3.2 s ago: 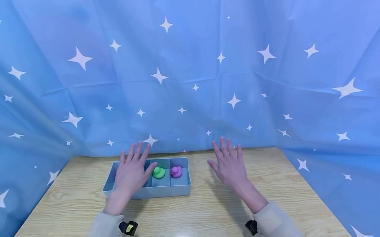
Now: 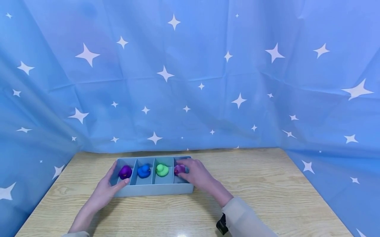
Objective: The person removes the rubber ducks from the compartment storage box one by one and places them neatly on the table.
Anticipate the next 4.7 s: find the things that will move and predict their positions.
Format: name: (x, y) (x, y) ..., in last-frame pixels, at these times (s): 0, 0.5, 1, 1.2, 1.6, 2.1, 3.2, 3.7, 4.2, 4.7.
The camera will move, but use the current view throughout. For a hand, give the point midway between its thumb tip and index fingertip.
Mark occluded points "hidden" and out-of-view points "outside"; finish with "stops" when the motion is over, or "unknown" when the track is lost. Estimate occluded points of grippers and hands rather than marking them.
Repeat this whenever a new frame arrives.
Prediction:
pink rubber duck: (179, 170) (180, 170) (180, 169) (180, 169) (180, 169) (179, 169) (178, 172) (178, 172) (180, 166) (192, 167)
right hand: (181, 169) (180, 168) (180, 168) (179, 166) (178, 167) (178, 167) (179, 165) (179, 167) (182, 165) (194, 166)

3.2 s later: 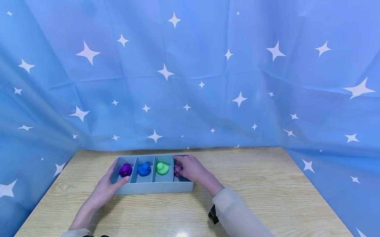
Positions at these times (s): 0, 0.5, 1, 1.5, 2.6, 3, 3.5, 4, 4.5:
pink rubber duck: (178, 170) (179, 171) (181, 165) (192, 165) (206, 169) stops
right hand: (179, 163) (179, 166) (182, 164) (194, 164) (208, 169) stops

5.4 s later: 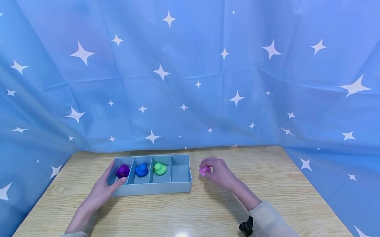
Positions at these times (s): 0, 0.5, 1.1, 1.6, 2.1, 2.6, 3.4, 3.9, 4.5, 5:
right hand: (206, 172) (208, 177) (214, 178) (201, 163) (170, 162) (158, 164) (158, 167) (159, 169) (158, 169) (163, 165)

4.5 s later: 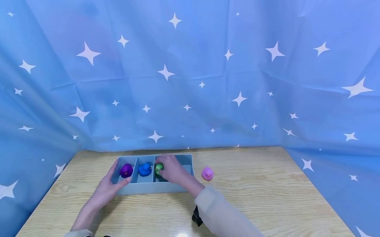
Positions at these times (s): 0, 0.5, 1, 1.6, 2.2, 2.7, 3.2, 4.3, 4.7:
green rubber duck: (159, 169) (165, 165) (177, 162) (200, 163) (212, 166) (221, 172) (223, 174) stops
right hand: (161, 168) (166, 165) (180, 162) (203, 163) (216, 166) (225, 171) (228, 175) stops

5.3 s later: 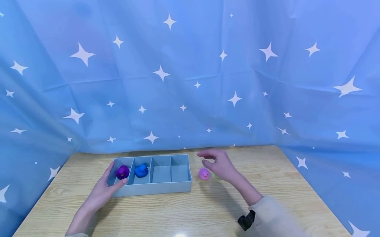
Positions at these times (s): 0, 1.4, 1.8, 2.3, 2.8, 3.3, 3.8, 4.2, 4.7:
right hand: (205, 159) (160, 174) (158, 174) (158, 174) (157, 171) (157, 171) (154, 169) (148, 166) (142, 168)

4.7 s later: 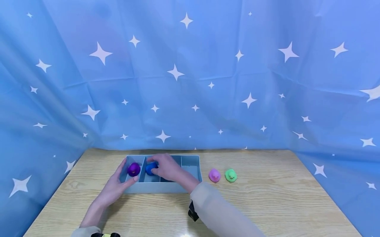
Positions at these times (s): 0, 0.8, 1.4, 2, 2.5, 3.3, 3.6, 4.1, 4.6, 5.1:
blue rubber duck: (151, 169) (151, 170) (150, 174) (149, 175) (149, 170) (174, 164) (189, 166) (209, 165) (224, 164) (234, 167)
right hand: (153, 166) (154, 166) (153, 172) (151, 175) (152, 169) (177, 165) (193, 166) (213, 166) (229, 165) (239, 168)

